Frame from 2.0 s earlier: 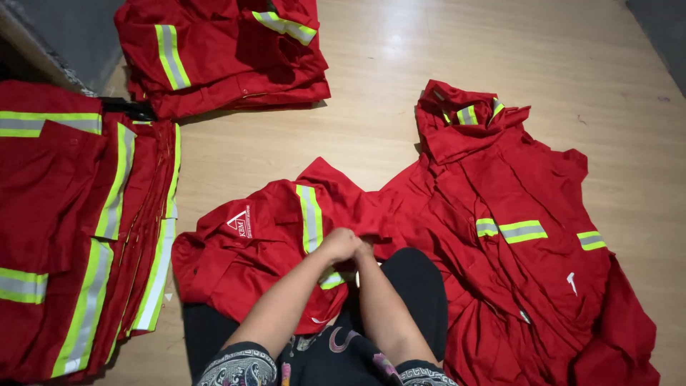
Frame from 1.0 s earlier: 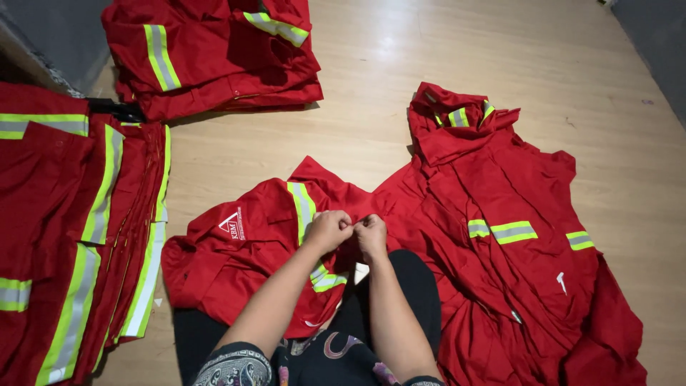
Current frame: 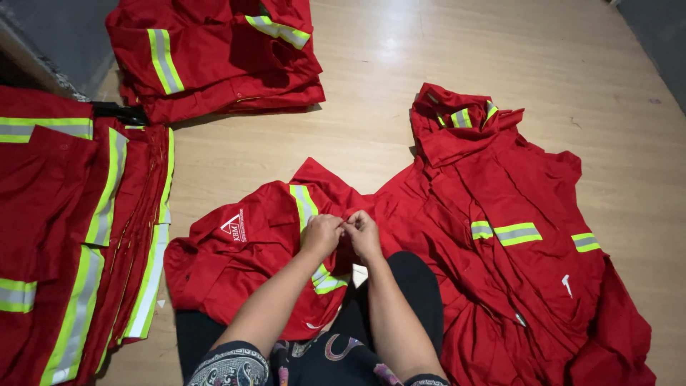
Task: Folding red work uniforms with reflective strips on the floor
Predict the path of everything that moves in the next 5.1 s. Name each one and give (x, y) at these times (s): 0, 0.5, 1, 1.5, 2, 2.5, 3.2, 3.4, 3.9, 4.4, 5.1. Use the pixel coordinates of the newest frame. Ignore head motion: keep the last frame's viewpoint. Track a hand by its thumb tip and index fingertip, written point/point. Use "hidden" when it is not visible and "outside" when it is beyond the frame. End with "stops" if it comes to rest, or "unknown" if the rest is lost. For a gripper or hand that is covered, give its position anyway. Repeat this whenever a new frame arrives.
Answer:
red work shirt with reflective strips and white logo: (268, 252) (267, 252) (269, 250) (269, 249) (270, 248) (269, 248) (261, 241) stops
left hand: (341, 229)/(341, 224) (336, 229)/(333, 225) (337, 226)/(338, 224) (332, 224)/(332, 226) (330, 222)/(331, 224) (329, 221)/(331, 220) (322, 226)/(324, 227) (320, 225)/(321, 227) (316, 229)/(317, 228) (316, 237)/(315, 239) (305, 237)/(305, 235)
right hand: (342, 223)/(348, 220) (339, 227)/(349, 201) (338, 226)/(336, 221) (338, 223)/(338, 221) (335, 219)/(335, 218) (335, 220)/(334, 221) (323, 228)/(324, 225) (321, 228)/(320, 225) (316, 226)/(313, 225) (316, 239)/(319, 238) (307, 235)/(308, 234)

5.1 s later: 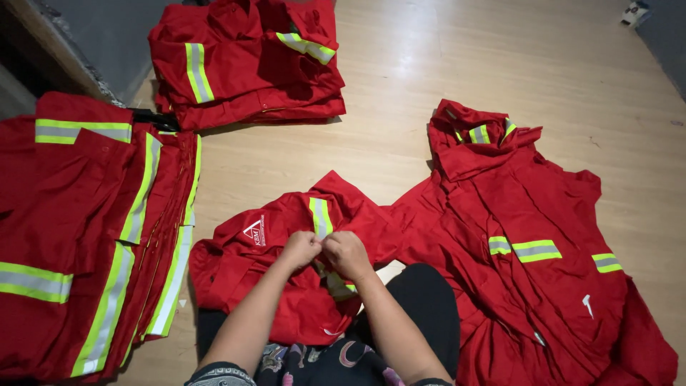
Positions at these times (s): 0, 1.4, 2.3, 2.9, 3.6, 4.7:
red work shirt with reflective strips and white logo: (272, 251) (329, 237) (316, 225) (348, 216) (348, 185) (337, 182)
left hand: (318, 247)/(318, 246) (269, 221)/(274, 223) (234, 218)/(236, 220) (252, 195)/(248, 203) (270, 141)/(262, 146) (208, 150)/(210, 146)
right hand: (322, 246)/(322, 244) (336, 301)/(322, 297) (357, 197)/(362, 195) (433, 195)/(437, 202) (467, 171)/(470, 180) (481, 170)/(491, 162)

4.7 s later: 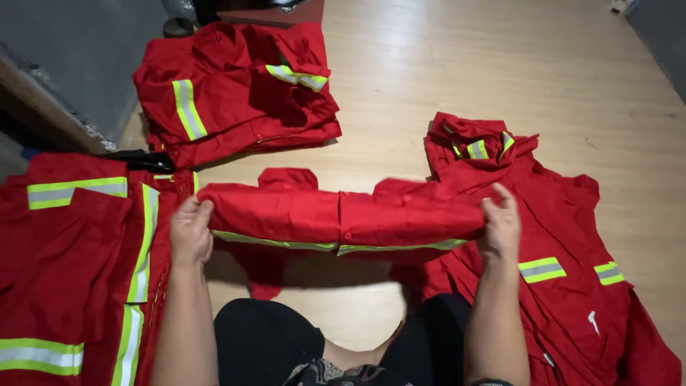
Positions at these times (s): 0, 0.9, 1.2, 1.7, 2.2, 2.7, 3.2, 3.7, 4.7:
red work shirt with reflective strips and white logo: (341, 223) (326, 243) (327, 217) (330, 246) (332, 172) (326, 233) (311, 240) (310, 239) (322, 253)
left hand: (208, 202)/(210, 197) (209, 211)/(205, 219) (194, 199)/(180, 182) (201, 191)/(200, 176) (215, 207)/(213, 198) (243, 260)/(241, 266) (221, 262)/(216, 260) (347, 295)/(350, 270) (361, 302)/(362, 286)
right hand: (485, 200)/(493, 190) (454, 199)/(453, 189) (465, 193)/(477, 167) (453, 173)/(455, 168) (462, 198)/(462, 197) (415, 249)/(422, 256) (413, 268)/(417, 268) (395, 264)/(396, 266) (489, 255)/(519, 273)

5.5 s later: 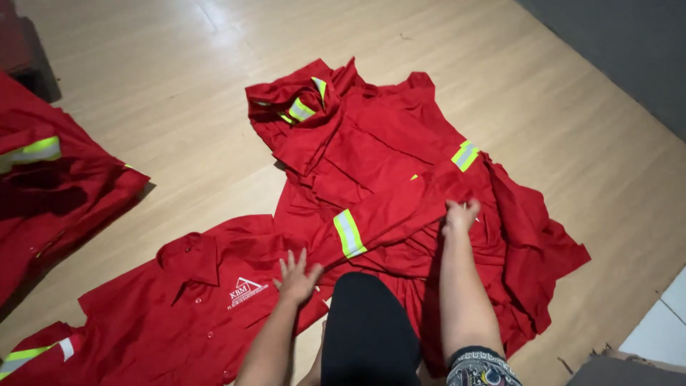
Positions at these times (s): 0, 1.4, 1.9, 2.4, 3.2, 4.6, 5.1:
red work shirt with reflective strips and white logo: (204, 316) (226, 287) (225, 287) (228, 277) (218, 300) (220, 311) (219, 314)
left hand: (321, 266)/(302, 247) (335, 268)/(295, 240) (326, 258)/(301, 228) (331, 256)/(302, 228) (311, 259)/(295, 238) outside outside
right hand: (447, 195)/(471, 193) (479, 175)/(485, 191) (458, 171)/(465, 187) (461, 162)/(478, 151) (451, 207)/(482, 206) (306, 283)/(304, 278) (283, 253)/(271, 250)

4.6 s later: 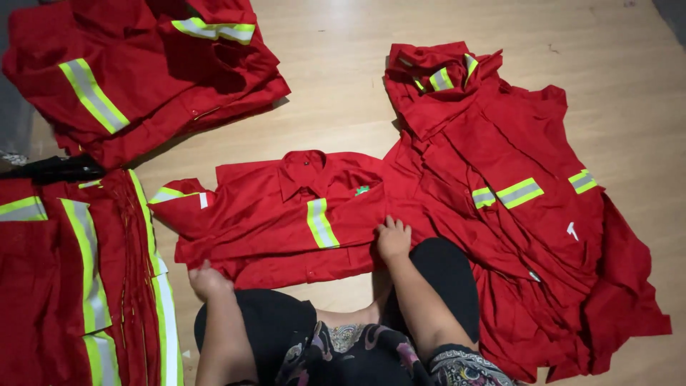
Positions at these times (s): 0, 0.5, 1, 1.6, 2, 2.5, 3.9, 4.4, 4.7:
red work shirt with reflective strips and white logo: (304, 223) (302, 225) (297, 224) (295, 225) stops
left hand: (210, 258)/(201, 257) (212, 253)/(199, 257) (189, 266)/(197, 268) (203, 255)/(171, 263) (317, 207)/(319, 201) (352, 215)/(341, 199) (338, 223)/(319, 210) (345, 220)/(336, 225) (325, 220)/(321, 214)
right hand: (380, 233)/(377, 229) (373, 198)/(363, 191) (369, 213)/(369, 213) (344, 196)/(348, 198) (371, 193)/(373, 190) (370, 188)/(371, 189) (336, 213)/(336, 213) (346, 202)/(342, 199) (354, 204)/(361, 197)

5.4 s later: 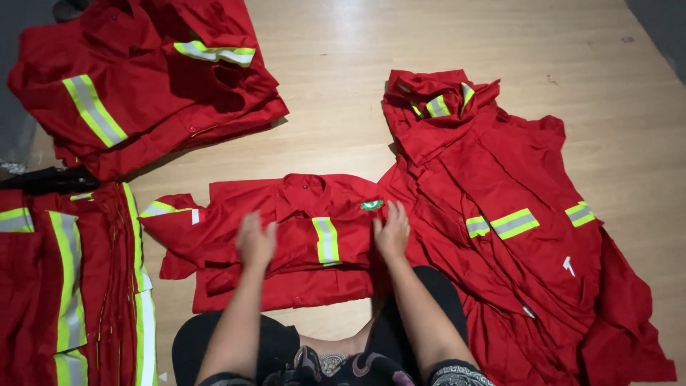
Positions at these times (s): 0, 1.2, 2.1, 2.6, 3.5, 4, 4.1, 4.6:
red work shirt with reflective strips and white logo: (298, 242) (297, 243) (299, 243) (298, 243) (310, 225) (292, 231) (285, 239) (312, 225)
left hand: (274, 224)/(257, 213) (207, 262)/(201, 266) (232, 276)/(225, 251) (212, 271)/(198, 272) (159, 224)/(159, 228) (41, 244)/(41, 240) (119, 224)/(121, 222) (246, 265)/(212, 254)
right hand: (374, 222)/(387, 202) (362, 234)/(368, 224) (368, 233)/(358, 222) (336, 256)/(341, 233) (344, 243)/(346, 217) (328, 241)/(332, 216) (286, 247)/(293, 203) (377, 196)/(380, 194)

